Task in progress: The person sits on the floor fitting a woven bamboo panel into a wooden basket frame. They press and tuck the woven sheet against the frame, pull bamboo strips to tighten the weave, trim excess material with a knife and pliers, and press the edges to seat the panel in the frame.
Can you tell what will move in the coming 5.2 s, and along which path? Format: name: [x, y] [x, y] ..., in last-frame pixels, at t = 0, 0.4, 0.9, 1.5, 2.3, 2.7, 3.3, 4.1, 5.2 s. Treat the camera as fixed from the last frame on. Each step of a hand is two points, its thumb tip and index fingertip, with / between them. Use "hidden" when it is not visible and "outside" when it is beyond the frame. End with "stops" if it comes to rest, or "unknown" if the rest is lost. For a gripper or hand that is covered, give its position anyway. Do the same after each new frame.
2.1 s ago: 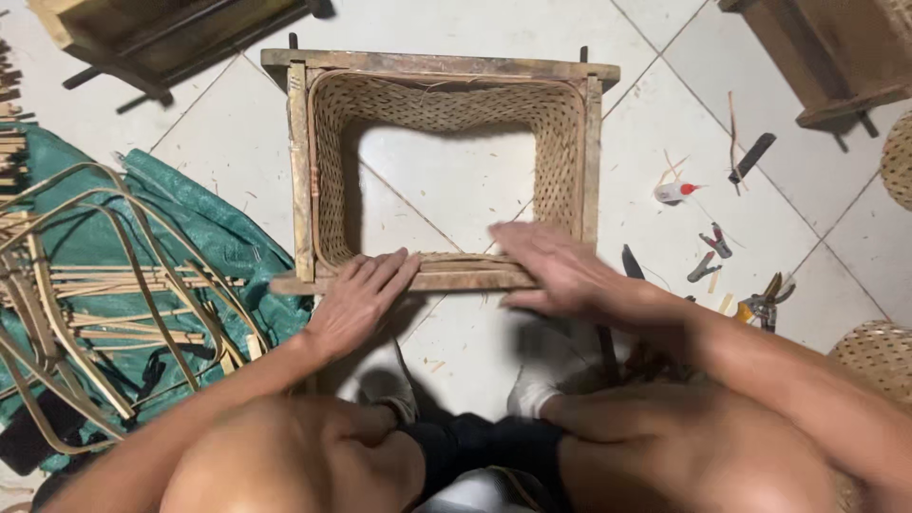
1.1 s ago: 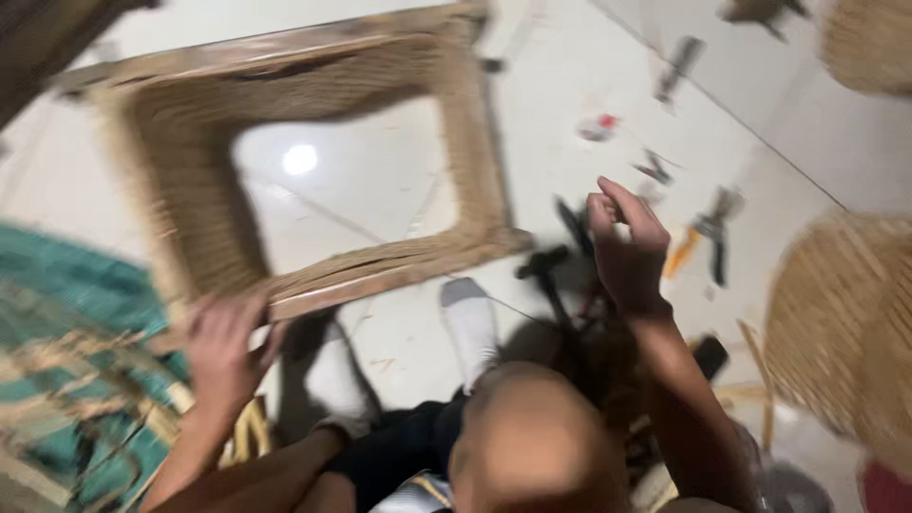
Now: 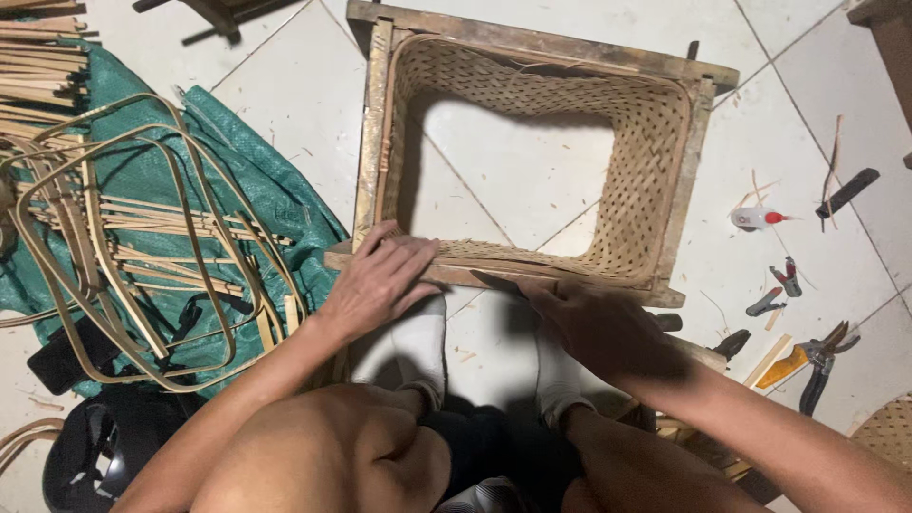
wooden frame with woven bamboo panel: [527, 160] [529, 160] [527, 163] [521, 174] [521, 175] [500, 178] [472, 188] [472, 189] [501, 182]
knife with black blade and wooden handle: [549, 296] [545, 293] [550, 297] [569, 12] outside [832, 142] [834, 102] [759, 73] [729, 236]
left hand: [442, 290]/[440, 238] [453, 285]/[462, 242] [462, 288]/[465, 251] [406, 115]/[358, 77] [401, 125]/[366, 88] [557, 120]/[531, 7] [580, 128]/[541, 52] [532, 111]/[500, 65] [489, 101]/[458, 56]
right hand: [546, 313]/[522, 278] [548, 310]/[534, 278] [553, 309]/[530, 284] [520, 32]/[515, 33] [511, 9]/[506, 10] [804, 138]/[804, 124] [741, 96]/[735, 100] [726, 80]/[722, 93] [519, 100]/[542, 26]

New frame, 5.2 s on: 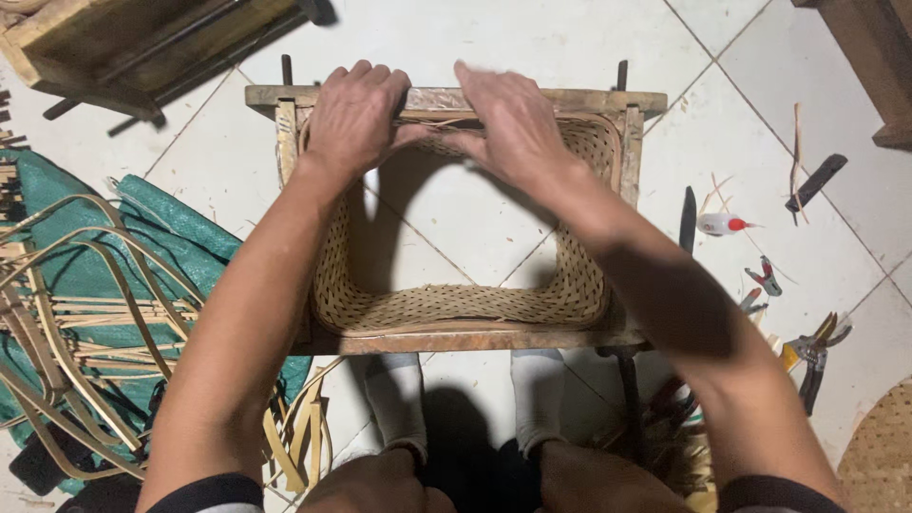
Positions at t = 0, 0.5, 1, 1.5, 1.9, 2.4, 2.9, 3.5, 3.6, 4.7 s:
wooden frame with woven bamboo panel: [459, 217] [464, 212] [462, 211] [462, 214] [464, 210] [462, 208] [474, 206] [436, 214] [437, 213] [424, 219]
left hand: [429, 142]/[390, 103] [434, 128]/[398, 102] [428, 126]/[394, 99] [451, 356]/[445, 302] [440, 344]/[439, 309] [441, 343]/[438, 301] [286, 328]/[265, 303] [311, 297]/[276, 286] [322, 302]/[281, 278] [468, 354]/[470, 310]
right hand: [455, 141]/[465, 66] [481, 131]/[490, 71] [467, 123]/[486, 78] [490, 346]/[488, 282] [486, 353]/[474, 301] [472, 358]/[466, 294] [514, 320]/[515, 275] [677, 275]/[696, 249] [649, 266]/[682, 233] [695, 274]/[716, 264]

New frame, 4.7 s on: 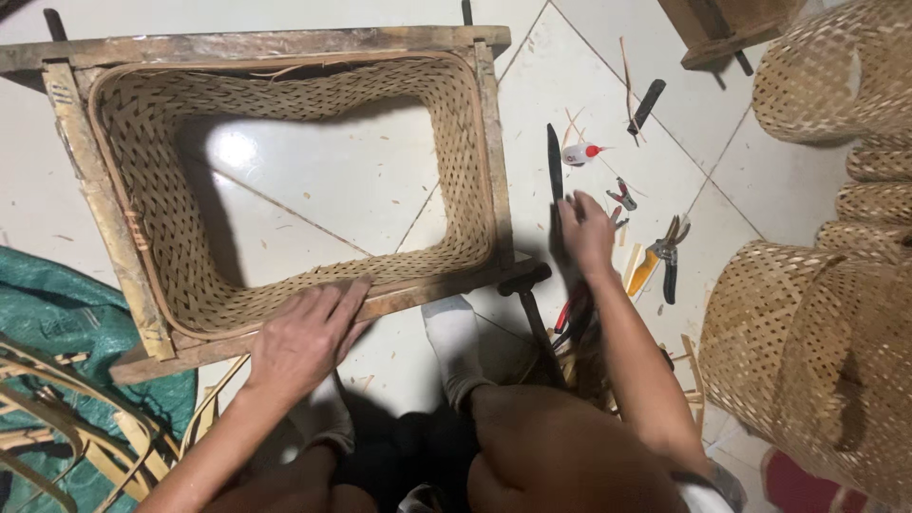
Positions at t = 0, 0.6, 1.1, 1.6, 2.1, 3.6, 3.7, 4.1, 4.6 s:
wooden frame with woven bamboo panel: [292, 192] [289, 186] [302, 176] [289, 179] [307, 181] [297, 129] [372, 155] [311, 189] [315, 181]
knife with black blade and wooden handle: [559, 192] [605, 257] [597, 294] [593, 294] [576, 314] hidden [537, 171] [568, 209] [567, 169]
left hand: [371, 320]/[362, 275] [405, 306]/[397, 264] [404, 301]/[394, 276] [398, 299]/[387, 278] [408, 298]/[408, 270] [377, 249]/[388, 227] [390, 270]/[404, 250] [394, 315]/[382, 274] [390, 320]/[380, 276]
right hand: [560, 200]/[575, 188] [601, 271]/[595, 252] [566, 303]/[536, 281] [547, 290]/[528, 259] [576, 295]/[557, 279] unknown

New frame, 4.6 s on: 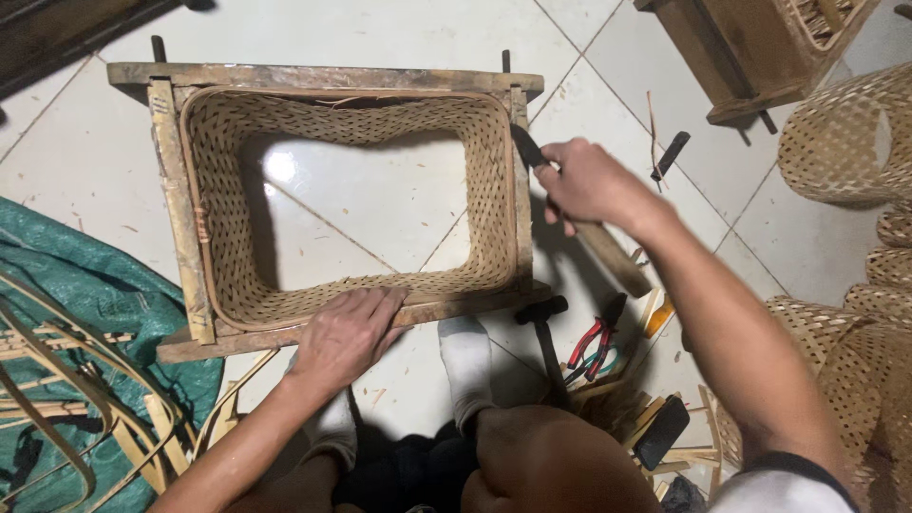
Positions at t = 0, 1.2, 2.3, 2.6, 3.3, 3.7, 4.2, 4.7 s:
wooden frame with woven bamboo panel: [349, 200] [356, 194] [367, 182] [386, 177] [369, 180] [377, 184] [374, 189] [386, 148]
knife with black blade and wooden handle: [573, 207] [612, 312] [645, 295] [618, 283] [569, 261] stops
left hand: [401, 330]/[397, 288] [414, 309]/[409, 304] [375, 280]/[365, 243] [248, 220]/[196, 198] [243, 224]/[202, 202] [240, 225]/[201, 204] [249, 248]/[198, 203] [222, 121]/[153, 76]
right hand: [542, 171]/[539, 173] [563, 271]/[560, 264] [622, 284]/[624, 254] [603, 260]/[620, 228] [554, 293]/[579, 259] [471, 339]/[468, 324] [477, 318]/[452, 312] [480, 270]/[474, 248]

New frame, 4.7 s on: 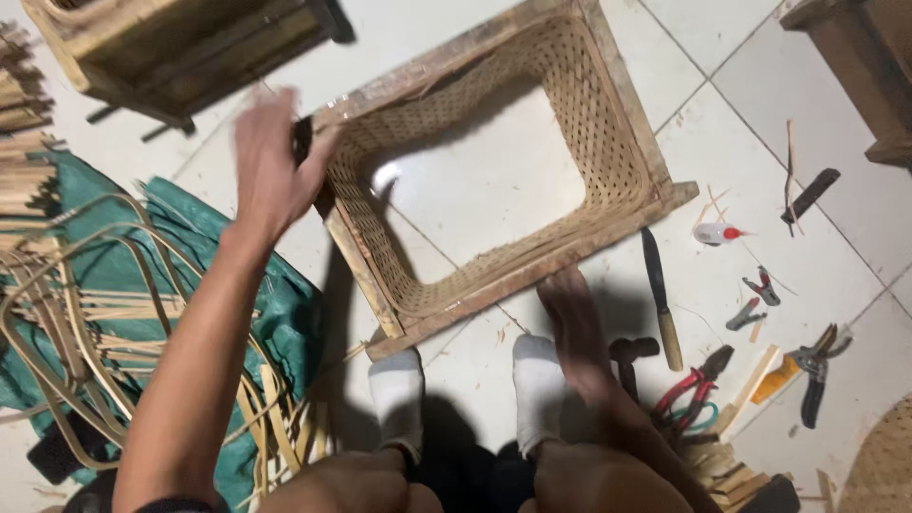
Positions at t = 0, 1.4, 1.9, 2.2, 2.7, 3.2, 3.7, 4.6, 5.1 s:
wooden frame with woven bamboo panel: [484, 171] [511, 170] [478, 216] [478, 216] [472, 235] [448, 210] [447, 218] [478, 214] [478, 205]
red-handled pliers: [694, 385] [694, 385] [694, 385] [694, 385] [694, 385] [694, 385] [751, 376] [759, 323] [759, 323]
teal-handled scissors: [691, 418] [691, 418] [691, 418] [691, 418] [691, 418] [691, 418] [691, 418] [771, 405] [521, 309]
left hand: [343, 143]/[296, 103] [462, 285]/[450, 235] [462, 353]/[461, 301] [465, 348]/[459, 313] [434, 366]/[442, 304] [377, 308]/[373, 304] [393, 309]/[390, 303] [431, 340]/[425, 299] [428, 337]/[418, 301]
right hand: [565, 300]/[562, 276] [568, 86]/[575, 57] [506, 350]/[501, 293] [506, 344]/[504, 316] [663, 392]/[687, 374] [677, 405]/[683, 400] [709, 388]/[731, 390] [743, 399]/[763, 387] [536, 329]/[549, 302]

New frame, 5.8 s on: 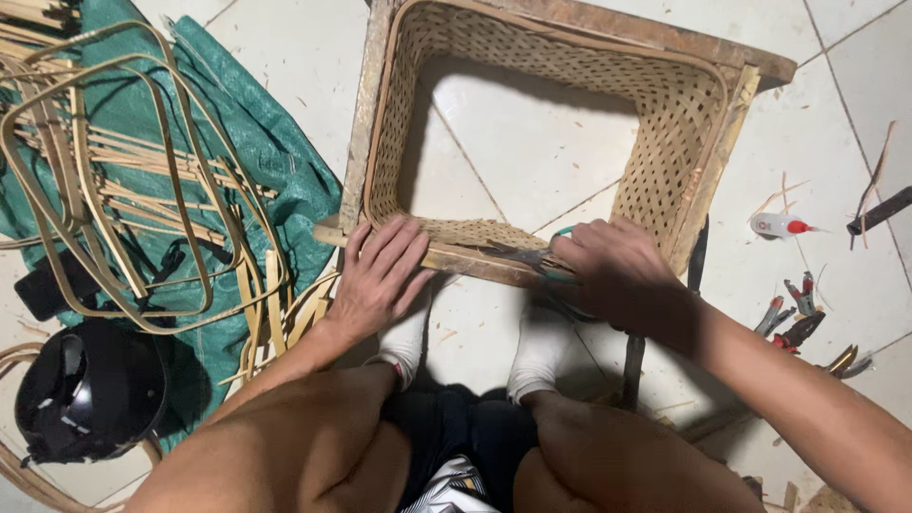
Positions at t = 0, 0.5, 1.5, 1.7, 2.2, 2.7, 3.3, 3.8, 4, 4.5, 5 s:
wooden frame with woven bamboo panel: [542, 150] [548, 143] [552, 137] [548, 130] [536, 128] [538, 130] [488, 150] [522, 151] [552, 144] [526, 138] [498, 139]
knife with black blade and wooden handle: [697, 264] [697, 264] [697, 264] [697, 264] [697, 264] [697, 264] [697, 264] [700, 265] [821, 245] outside outside
teal-handled scissors: [536, 261] [534, 255] [490, 255] [489, 252] [466, 246] [558, 237] [735, 348] [757, 316] stops
left hand: [430, 275]/[423, 234] [426, 272]/[418, 233] [416, 264]/[391, 218] [414, 264]/[384, 214] [419, 262]/[385, 215] [385, 200]/[323, 139] [379, 168]/[344, 123] [385, 171]/[332, 119] [406, 166]/[379, 115] [412, 163]/[408, 117] [416, 162]/[411, 116]
right hand: [545, 286]/[572, 265] [545, 279]/[558, 265] [506, 276]/[525, 267] [512, 276]/[526, 264] [493, 271]/[508, 257] [557, 261]/[581, 245] [723, 350]/[745, 361] [686, 267]/[705, 263] [777, 259]/[783, 256] [548, 56]/[499, 30] [475, 30]/[488, 2]

